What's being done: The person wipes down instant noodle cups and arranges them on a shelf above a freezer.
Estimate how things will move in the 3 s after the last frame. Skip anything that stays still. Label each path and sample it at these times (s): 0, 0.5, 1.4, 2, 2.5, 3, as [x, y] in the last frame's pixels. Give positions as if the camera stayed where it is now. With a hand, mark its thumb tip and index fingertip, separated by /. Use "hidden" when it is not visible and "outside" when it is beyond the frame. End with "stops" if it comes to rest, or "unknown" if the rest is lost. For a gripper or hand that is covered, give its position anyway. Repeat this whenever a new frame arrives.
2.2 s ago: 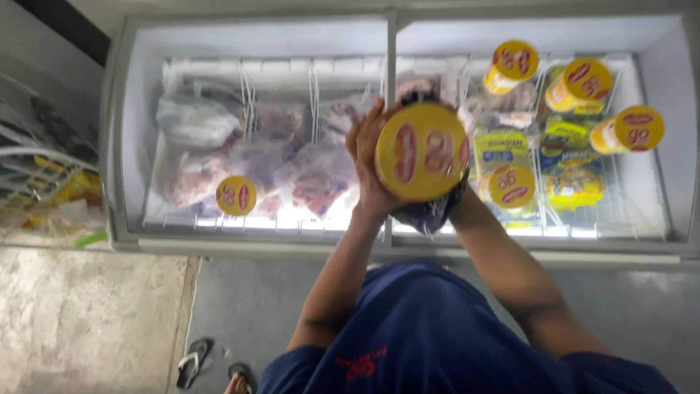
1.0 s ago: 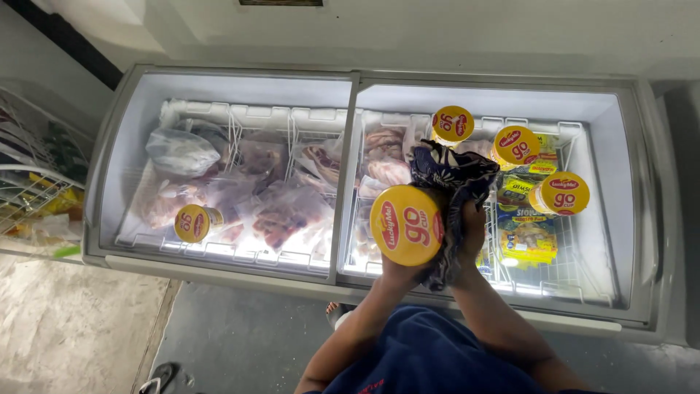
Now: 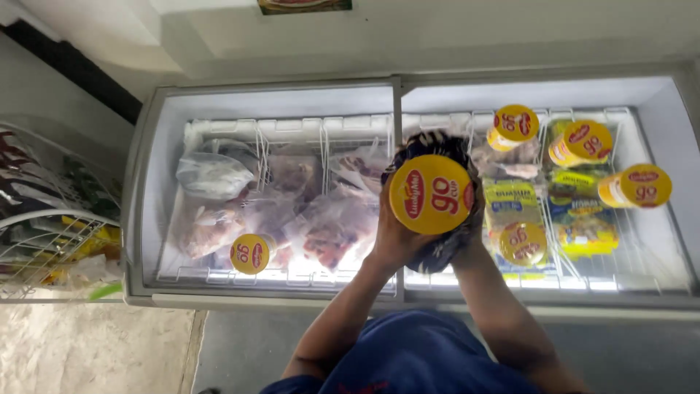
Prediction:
yellow instant noodle cup: [431, 196] [410, 179] [414, 213] [455, 202] [472, 202] [468, 194]
navy cloth with white leaf pattern: [440, 208] [425, 170] [428, 166] [499, 198] [537, 211] [535, 232]
left hand: [444, 223]/[406, 171] [422, 191]/[383, 146] [435, 227]/[388, 184] [491, 234]/[469, 205] [502, 229]/[494, 209] [497, 240]/[453, 197]
right hand: [444, 166]/[431, 140] [428, 144]/[418, 142] [440, 155]/[415, 149] [506, 215]/[513, 191] [534, 192]/[504, 189] [526, 243]/[537, 155]

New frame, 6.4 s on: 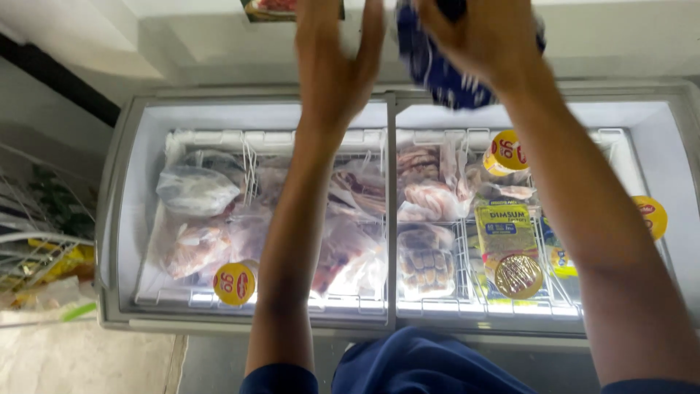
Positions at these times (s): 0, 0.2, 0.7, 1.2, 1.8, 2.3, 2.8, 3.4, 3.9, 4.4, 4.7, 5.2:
yellow instant noodle cup: [236, 282] [236, 282] [236, 282] [274, 243] [423, 281] [512, 327] [514, 315] [552, 295] [585, 306] [488, 303] [424, 291] [397, 304]
navy cloth with white leaf pattern: [454, 60] [438, 194] [416, 276] [400, 300] [477, 239] [531, 306] [538, 289] [576, 263] [579, 271] [493, 282] [445, 273] [433, 316]
left hand: [355, 12]/outside [270, 191]/[261, 166] [279, 290]/[234, 290] [281, 243]/[242, 241] [360, 268]/[415, 248] [448, 271]/[494, 266] [460, 274]/[460, 253] [513, 249]/[509, 235] [513, 264]/[516, 240] [453, 281]/[451, 242] [358, 278]/[396, 240] [378, 273]/[412, 263]
right hand: [417, 4]/outside [411, 159]/[402, 141] [399, 242]/[388, 242] [390, 269]/[377, 260] [517, 211]/[492, 219] [518, 304]/[503, 272] [537, 310]/[519, 265] [575, 293]/[587, 247] [591, 318]/[561, 250] [496, 316]/[482, 259] [435, 286]/[443, 243] [425, 341]/[413, 274]

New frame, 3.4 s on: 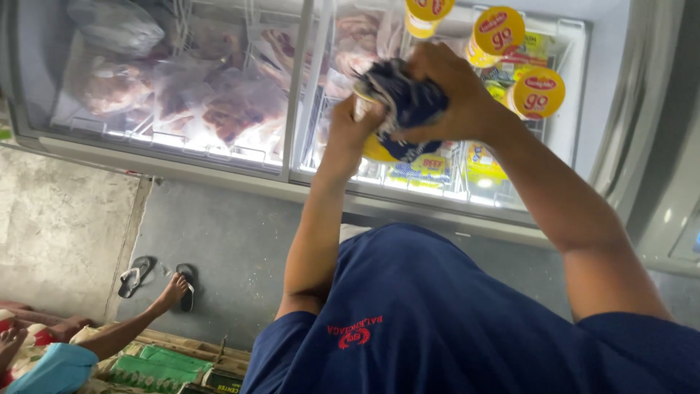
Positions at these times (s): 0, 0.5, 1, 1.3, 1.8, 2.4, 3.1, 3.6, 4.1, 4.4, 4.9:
yellow instant noodle cup: [376, 137] [354, 124] [183, 93] outside [36, 69] [123, 107] [75, 91] [266, 143] [248, 152] [235, 158] [210, 169]
navy cloth with white leaf pattern: [402, 104] [405, 113] [325, 120] [293, 115] [212, 114] [202, 134] [283, 150] [331, 164] [338, 157] [334, 161] [320, 168]
left hand: [374, 104]/[383, 96] [345, 102]/[375, 92] [283, 113]/[317, 93] [190, 98]/[249, 75] [221, 103]/[271, 107] [252, 140]/[265, 124] [269, 145]/[270, 104] [340, 165]/[344, 146] [358, 173]/[343, 132] [334, 155]/[309, 115] [324, 196]/[323, 162]
right hand: [399, 138]/[413, 86] [412, 166]/[388, 87] [328, 158]/[312, 91] [282, 127]/[295, 83] [210, 142]/[193, 66] [197, 152]/[178, 89] [273, 152]/[278, 112] [330, 181]/[312, 129] [328, 171]/[317, 140] [317, 160]/[320, 98] [308, 140]/[290, 104]

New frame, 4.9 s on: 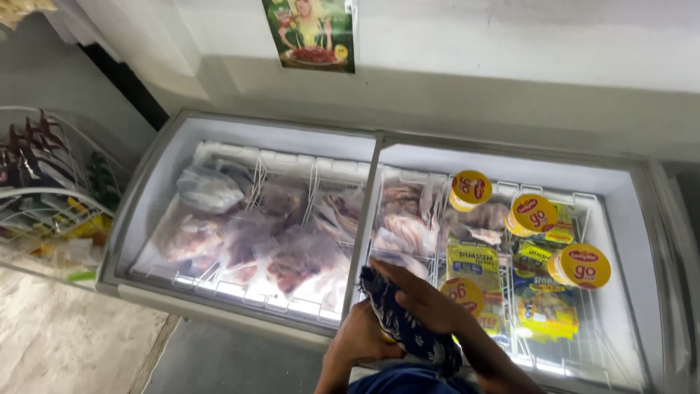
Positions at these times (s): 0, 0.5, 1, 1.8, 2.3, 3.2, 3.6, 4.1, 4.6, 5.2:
yellow instant noodle cup: [392, 344] [361, 317] [330, 295] [302, 281] [299, 249] [293, 266] [288, 279] [286, 299] [292, 281] [301, 278]
navy cloth with white leaf pattern: [407, 320] [359, 296] [345, 288] [319, 294] [313, 287] [313, 271] [314, 278] [287, 292] [289, 266] [336, 300]
left hand: [401, 345]/[397, 308] [354, 294]/[359, 280] [326, 271]/[346, 272] [306, 291]/[323, 268] [307, 271]/[293, 222] [303, 293]/[302, 240] [286, 303]/[307, 261] [276, 289]/[306, 269] [285, 271]/[306, 263] [301, 295]/[310, 258]
right hand: [398, 293]/[378, 259] [362, 292]/[339, 251] [336, 280]/[341, 267] [310, 277]/[311, 251] [305, 263]/[305, 249] [303, 245]/[311, 237] [298, 255]/[308, 246] [286, 299]/[272, 270] [279, 305]/[277, 252] [328, 287]/[329, 281]

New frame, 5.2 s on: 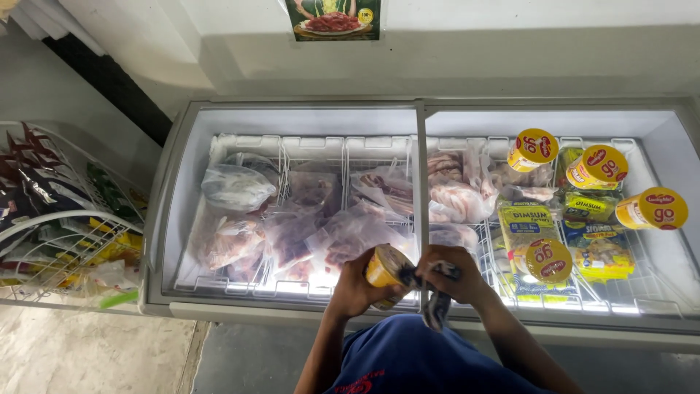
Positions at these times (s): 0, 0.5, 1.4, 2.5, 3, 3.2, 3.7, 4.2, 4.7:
yellow instant noodle cup: [388, 273] [389, 266] [403, 251] [394, 259] [389, 263] [390, 262] [394, 263] [400, 267] [393, 260]
navy cloth with white leaf pattern: [434, 290] [423, 286] [416, 273] [420, 262] [414, 265] [424, 277] [423, 269] [413, 268] [395, 278]
left hand: [400, 290]/[389, 251] [413, 290]/[382, 236] [417, 281]/[394, 223] [416, 286]/[387, 229] [411, 287]/[381, 231] [413, 289]/[380, 235] [415, 286]/[386, 236] [425, 288]/[400, 238] [410, 284]/[393, 244]
right hand: [422, 278]/[420, 272] [413, 280]/[403, 259] [405, 269]/[398, 250] [408, 250]/[402, 239] [403, 257]/[396, 241] [419, 269]/[406, 259] [417, 261]/[414, 237] [407, 279]/[406, 237] [392, 295]/[380, 262]

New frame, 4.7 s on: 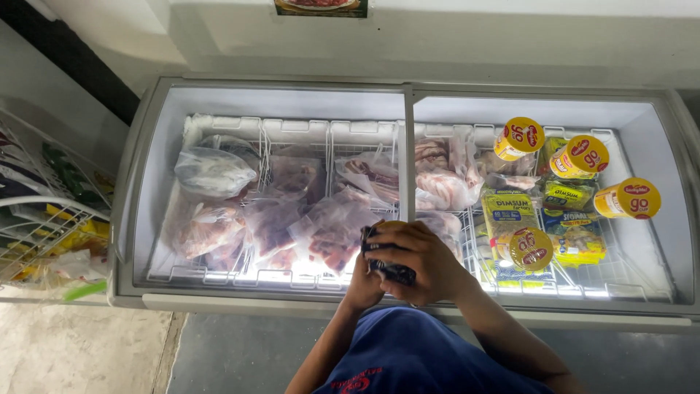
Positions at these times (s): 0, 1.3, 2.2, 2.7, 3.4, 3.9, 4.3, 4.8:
yellow instant noodle cup: [383, 243] [405, 249] [403, 246] [392, 259] [430, 319] [480, 338] [503, 356] [523, 360]
navy cloth with white leaf pattern: [387, 263] [425, 249] [427, 249] [418, 263] [446, 308] [507, 328] [500, 371] [534, 348]
left hand: [399, 267]/[383, 227] [427, 270]/[406, 231] [428, 267]/[404, 221] [411, 276]/[399, 244] [443, 329]/[442, 293] [503, 374]/[479, 314] outside/[468, 332] [526, 374]/[520, 332]
right hand: [384, 279]/[372, 246] [404, 237]/[397, 225] [421, 239]/[417, 241] [416, 256]/[409, 257] [452, 288]/[427, 281] [517, 303]/[476, 305] [502, 297]/[460, 292] [521, 291]/[497, 279]

